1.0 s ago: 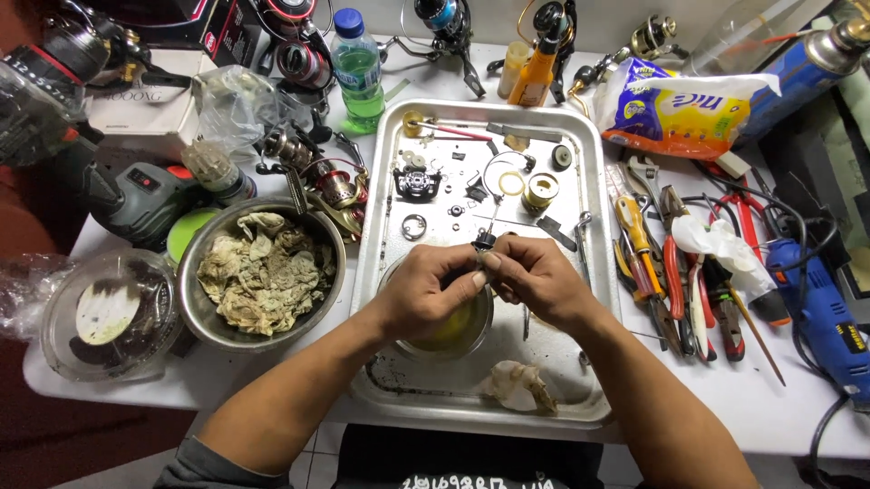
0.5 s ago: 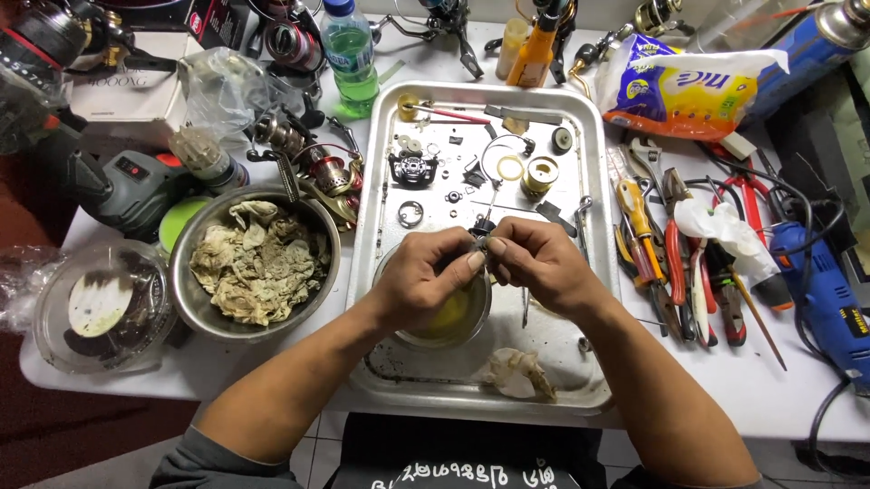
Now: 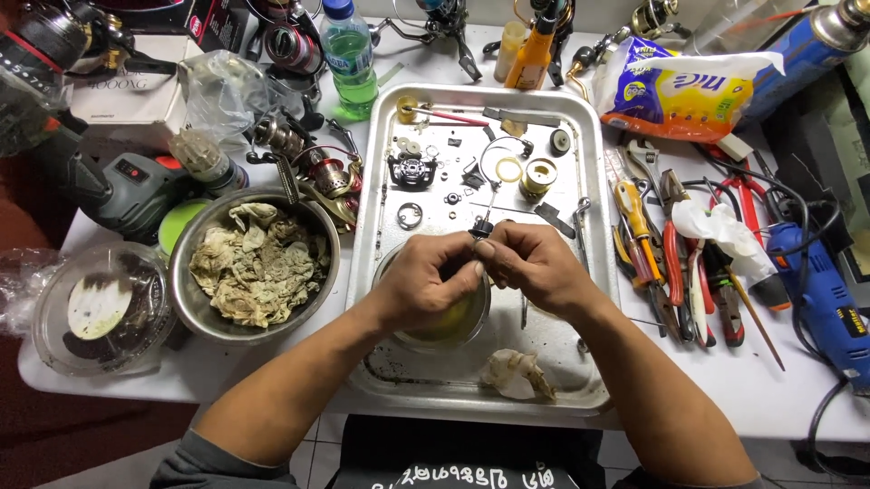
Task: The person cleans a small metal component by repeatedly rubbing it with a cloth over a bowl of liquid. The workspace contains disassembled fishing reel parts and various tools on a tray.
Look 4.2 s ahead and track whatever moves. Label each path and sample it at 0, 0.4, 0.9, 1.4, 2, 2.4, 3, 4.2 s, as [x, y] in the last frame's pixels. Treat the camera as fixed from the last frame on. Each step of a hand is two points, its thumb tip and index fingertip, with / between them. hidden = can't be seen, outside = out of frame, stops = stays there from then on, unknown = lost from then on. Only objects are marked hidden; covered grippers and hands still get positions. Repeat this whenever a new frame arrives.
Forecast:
left hand: [499, 262]/[492, 275] [497, 261]/[493, 271] [496, 254]/[497, 266] [483, 257]/[476, 271] [483, 255]/[481, 271] [490, 256]/[488, 274] [484, 253]/[486, 271] [475, 246]/[463, 269]
right hand: [479, 243]/[488, 271] [481, 240]/[493, 271] [493, 234]/[495, 262] [485, 237]/[486, 259] [490, 238]/[490, 257] [488, 234]/[490, 261] [489, 236]/[490, 260] [480, 241]/[479, 256]

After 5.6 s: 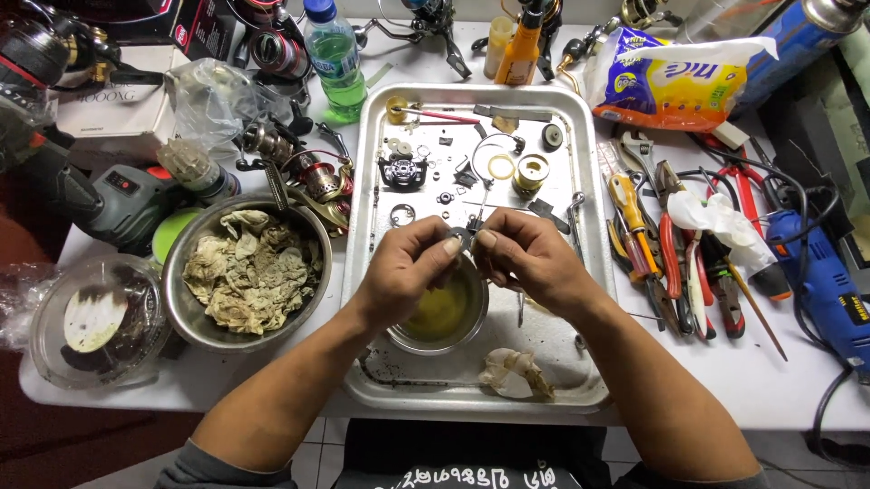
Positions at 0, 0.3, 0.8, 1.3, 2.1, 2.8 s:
small gray cleaning cloth: [459, 238] [460, 239] [464, 257] [464, 249] [466, 250] [463, 258]
left hand: [456, 241]/[460, 261] [461, 244]/[454, 268] [483, 264]/[477, 278] [467, 253]/[460, 269] [483, 255]/[477, 268] [487, 266]/[474, 279]
right hand: [482, 232]/[478, 250] [477, 236]/[476, 254] [469, 246]/[476, 266] [473, 246]/[470, 258] [473, 241]/[477, 254] [470, 247]/[481, 269]

